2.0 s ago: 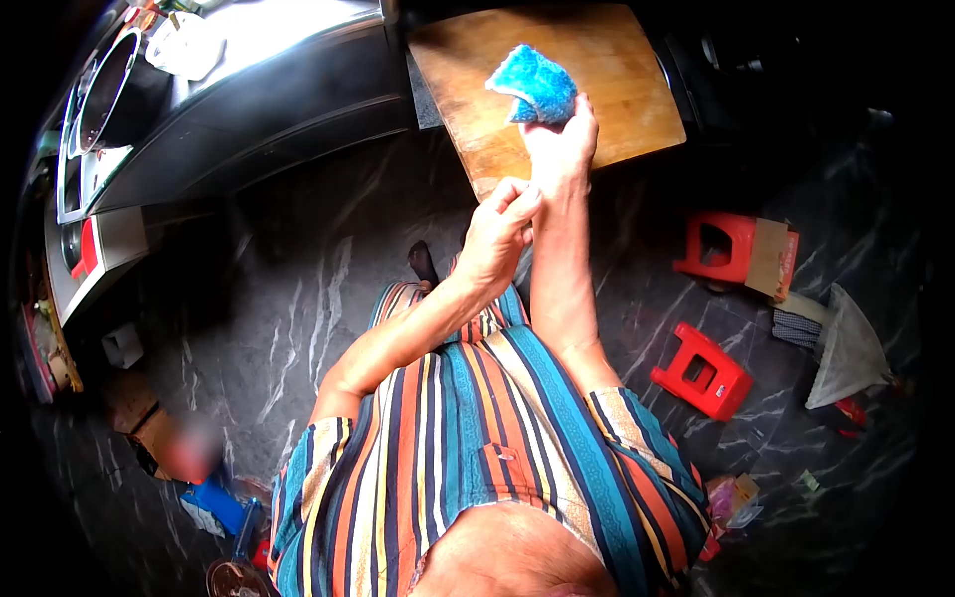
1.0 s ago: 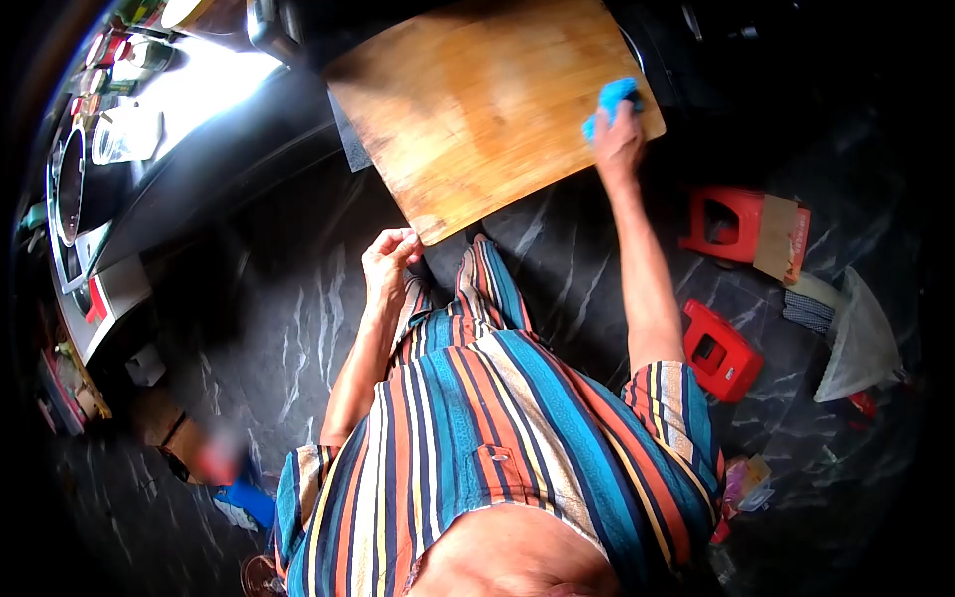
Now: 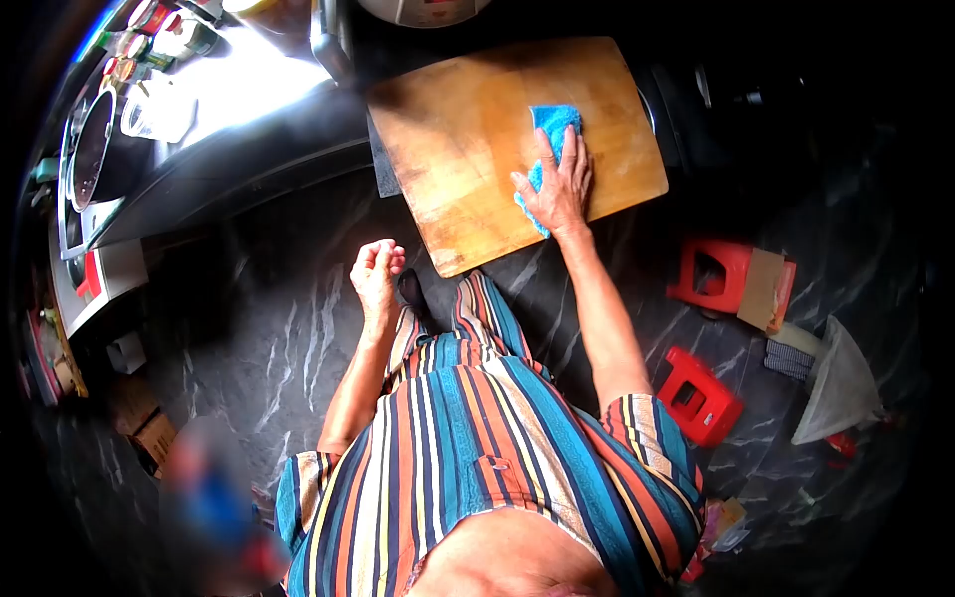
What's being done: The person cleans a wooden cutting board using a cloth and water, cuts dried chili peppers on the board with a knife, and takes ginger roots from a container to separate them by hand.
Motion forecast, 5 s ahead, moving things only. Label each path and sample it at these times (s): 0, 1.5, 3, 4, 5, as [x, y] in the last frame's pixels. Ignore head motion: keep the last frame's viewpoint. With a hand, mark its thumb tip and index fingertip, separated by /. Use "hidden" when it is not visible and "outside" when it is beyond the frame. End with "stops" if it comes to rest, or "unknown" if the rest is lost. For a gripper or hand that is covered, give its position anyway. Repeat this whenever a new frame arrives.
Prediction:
blue cleaning cloth: [549, 154] [462, 176] [453, 207] [555, 133] [496, 122]
wooden cutting board with metal handle: [515, 146] [515, 146] [489, 140] [447, 186] [453, 189]
left hand: [388, 244]/[392, 242] [286, 243]/[302, 234] [412, 199]/[406, 207] [352, 232]/[359, 233] [333, 176]/[310, 172]
right hand: [529, 170]/[547, 131] [419, 227]/[408, 215] [484, 201]/[467, 169] [560, 113]/[572, 102] [491, 97]/[501, 84]

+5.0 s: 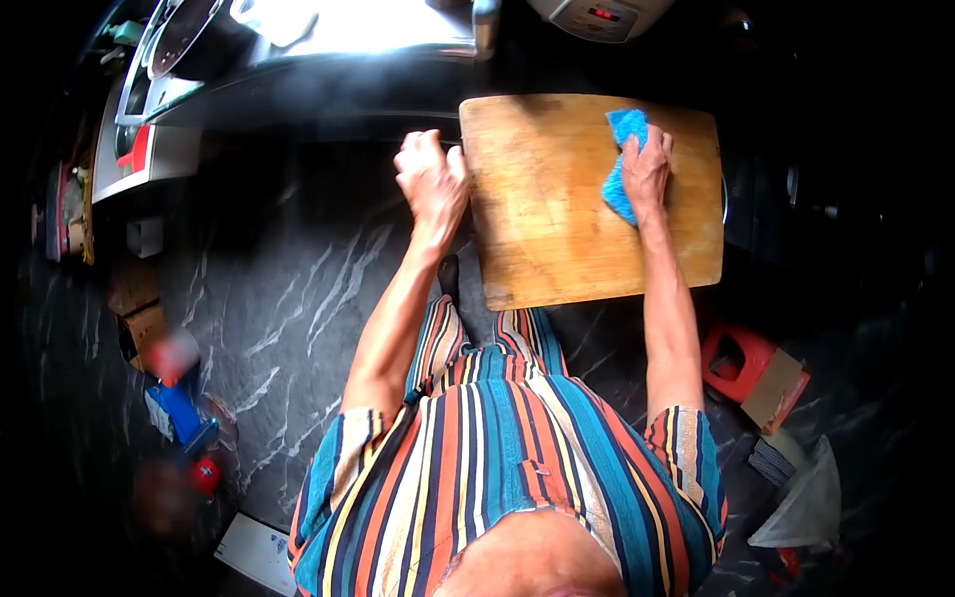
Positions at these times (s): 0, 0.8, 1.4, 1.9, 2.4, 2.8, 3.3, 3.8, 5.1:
blue cleaning cloth: [624, 161] [585, 132] [577, 104] [308, 143] [81, 221] [50, 247] [56, 172] [101, 132] [154, 157]
left hand: [458, 151]/[433, 137] [585, 283]/[593, 245] [611, 210]/[577, 184] [353, 236]/[353, 194] [99, 268]/[124, 234] [43, 273]/[55, 242] [41, 223]/[55, 189] [57, 185]/[70, 162] [118, 134]/[120, 134]
right hand: [631, 137]/[642, 128] [610, 132]/[595, 114] [604, 97]/[583, 92] [328, 81]/[350, 60] [79, 165]/[89, 151] [47, 235]/[52, 225] [63, 149]/[61, 150] [99, 125]/[106, 119] [147, 105]/[148, 106]

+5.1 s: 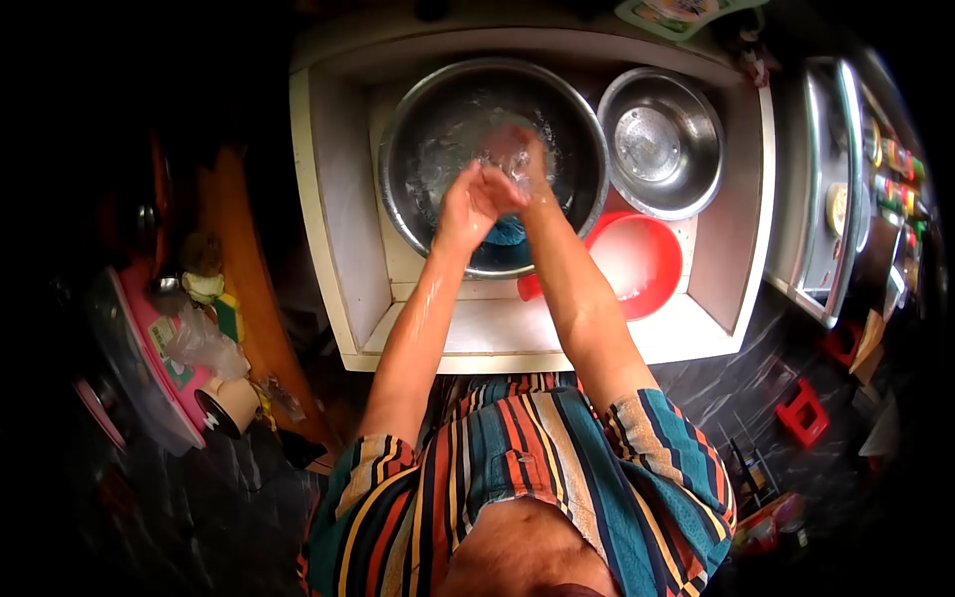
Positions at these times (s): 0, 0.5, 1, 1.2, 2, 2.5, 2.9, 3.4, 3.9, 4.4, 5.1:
wooden cutting board with metal handle: [868, 343] [868, 343] [868, 343] [868, 343] [868, 343] [868, 343] [850, 310] [858, 323] [869, 358] [820, 425] [839, 446]
left hand: [468, 160]/[494, 172] [582, 230]/[584, 205] [522, 249]/[517, 215] [558, 307]/[559, 281] [808, 400]/[804, 396] [844, 354]/[841, 354] [842, 345]/[839, 345] [834, 355]/[832, 354] [873, 354]/[877, 351] [838, 393]/[840, 384] [789, 527]/[745, 534]
right hand: [524, 134]/[512, 132] [517, 153]/[502, 157] [590, 280]/[581, 252] [630, 378]/[617, 350] [802, 394]/[799, 393] [839, 389]/[834, 386] [851, 339]/[842, 332] [851, 342]/[848, 335] [862, 389]/[862, 383] [821, 423]/[822, 415] [763, 406]/[772, 409]

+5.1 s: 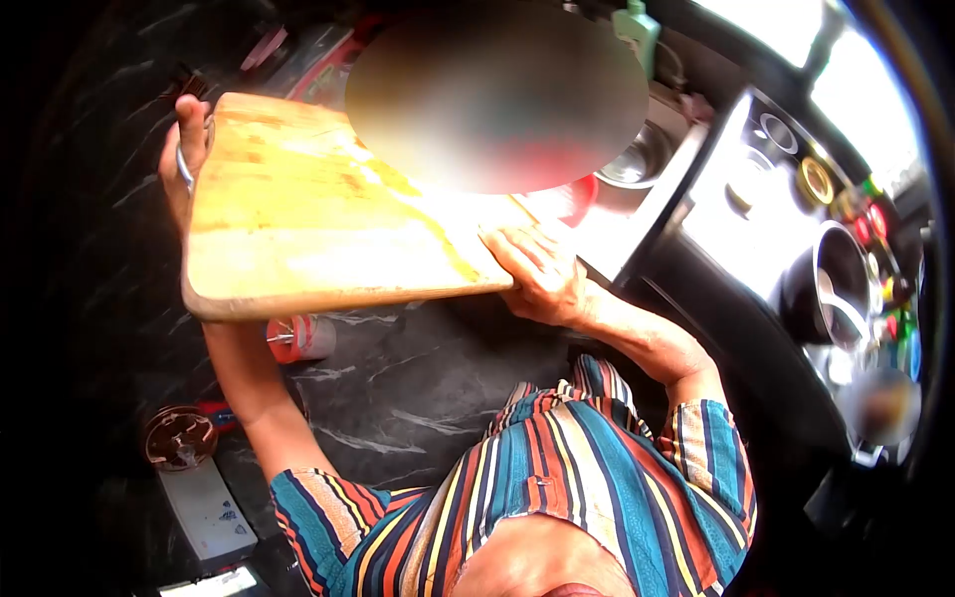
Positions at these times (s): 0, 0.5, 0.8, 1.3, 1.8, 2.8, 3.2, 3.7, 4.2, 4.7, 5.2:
blue cleaning cloth: [434, 89] [434, 89] [434, 89] [505, 266] [514, 265] [551, 240] [436, 262] [516, 246] [505, 280] [420, 326] [556, 261]
wooden cutting board with metal handle: [351, 212] [326, 273] [339, 267] [354, 238] [378, 265] [398, 259] [399, 277] [405, 274] [401, 287] [411, 286] [401, 271]
left hand: [179, 139]/[209, 139] [234, 257]/[235, 243] [258, 243]/[256, 247] [299, 236]/[303, 232] [331, 278]/[317, 257] [340, 283]/[331, 265] [332, 288]/[332, 283] [335, 290]/[334, 287] [336, 292]/[334, 290] [338, 286]/[335, 286] [334, 268]/[331, 270]
right hand: [494, 298]/[477, 265] [432, 297]/[415, 281] [439, 298]/[429, 266] [507, 271]/[505, 256] [500, 261]/[502, 249] [536, 249]/[541, 239] [410, 287]/[415, 268] [494, 263]/[503, 256] [466, 281]/[479, 270] [414, 353]/[410, 331] [545, 277]/[546, 262]

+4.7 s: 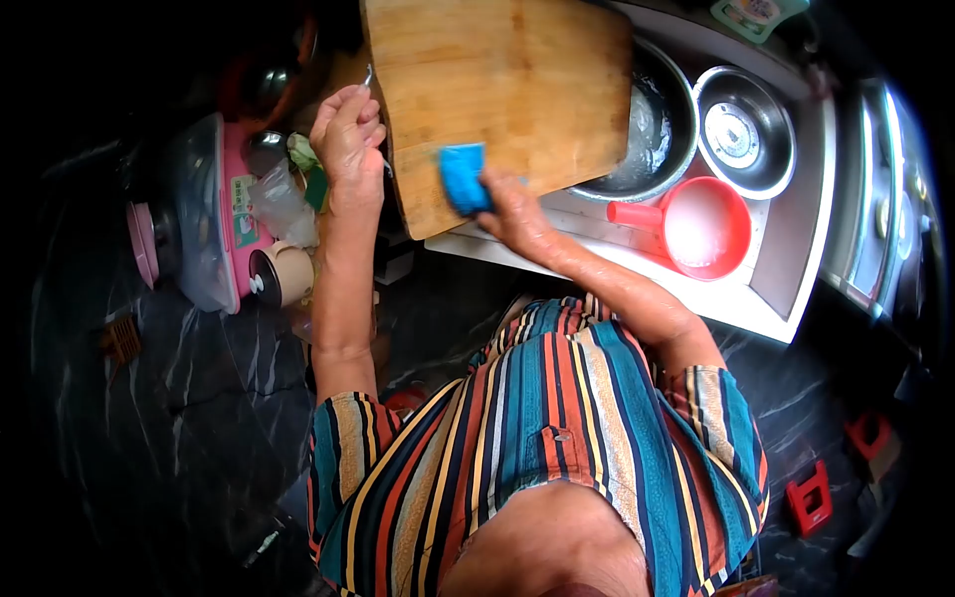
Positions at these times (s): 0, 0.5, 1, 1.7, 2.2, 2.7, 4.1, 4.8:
blue cleaning cloth: [464, 176] [638, 120] [725, 90] [719, 115] [558, 28] [633, 138] [633, 138] [505, 69]
wooden cutting board with metal handle: [500, 101] [505, 63] [599, 37] [616, 80] [583, 120] [561, 106] [519, 89] [546, 92]
left hand: [364, 89]/[355, 91] [374, 43]/[364, 48] [467, 9]/[451, 6] [499, 48]/[486, 46] [537, 33]/[524, 33] [502, 99]/[465, 85] [397, 21]/[402, 8] [414, 28]/[414, 31]
right hand: [483, 215]/[483, 176] [645, 137]/[648, 120] [736, 107]/[739, 84] [738, 82]/[741, 106] [580, 55]/[580, 7] [663, 91]/[632, 85] [627, 149]/[644, 127] [505, 109]/[509, 83]

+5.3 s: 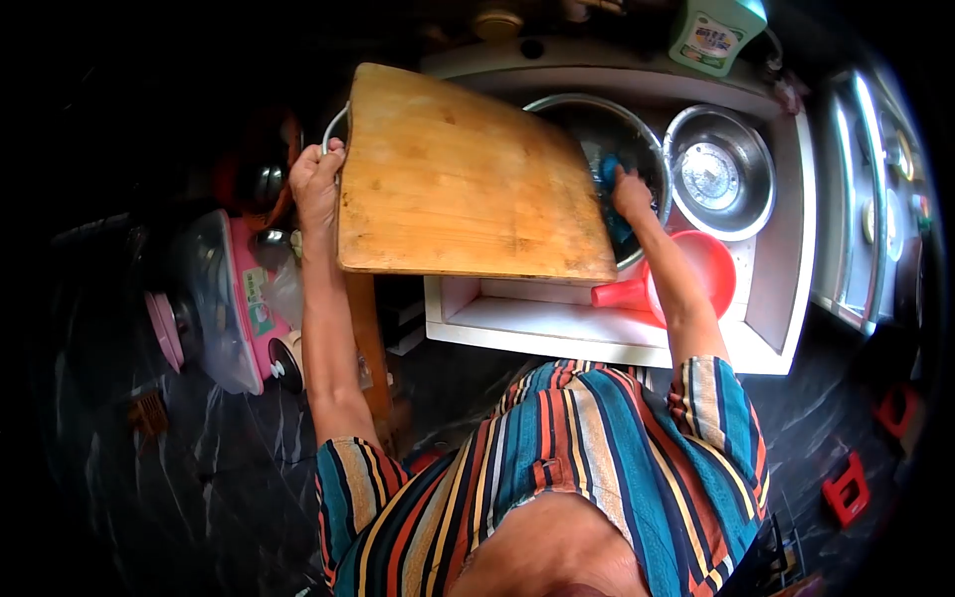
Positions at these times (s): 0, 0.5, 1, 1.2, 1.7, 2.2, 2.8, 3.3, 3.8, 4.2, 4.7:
blue cleaning cloth: [612, 187] [318, 119] [583, 135] [597, 140] [627, 194] [627, 194] [627, 194] hidden hidden hidden hidden
wooden cutting board with metal handle: [470, 182] [448, 191] [490, 229] [501, 237] [476, 231] [487, 230] [495, 220] [498, 215] [572, 200] [678, 238] [602, 171]
left hand: [339, 149]/[336, 155] [330, 185]/[332, 182] [358, 228]/[362, 218] [358, 219]/[360, 222] [334, 222]/[339, 242] [347, 236]/[359, 216] [364, 248]/[359, 261] [380, 258]/[381, 253] [429, 208]/[433, 209] [532, 198]/[536, 204] [460, 198]/[452, 199]
right hand: [615, 181]/[616, 167] [344, 144]/[336, 115] [531, 80]/[535, 88] [597, 141]/[602, 139] [459, 340]/[468, 270] [587, 279]/[585, 223] outside [610, 155]/[607, 176] [721, 172]/[713, 175] [850, 260]/[836, 249] [804, 174]/[787, 166]

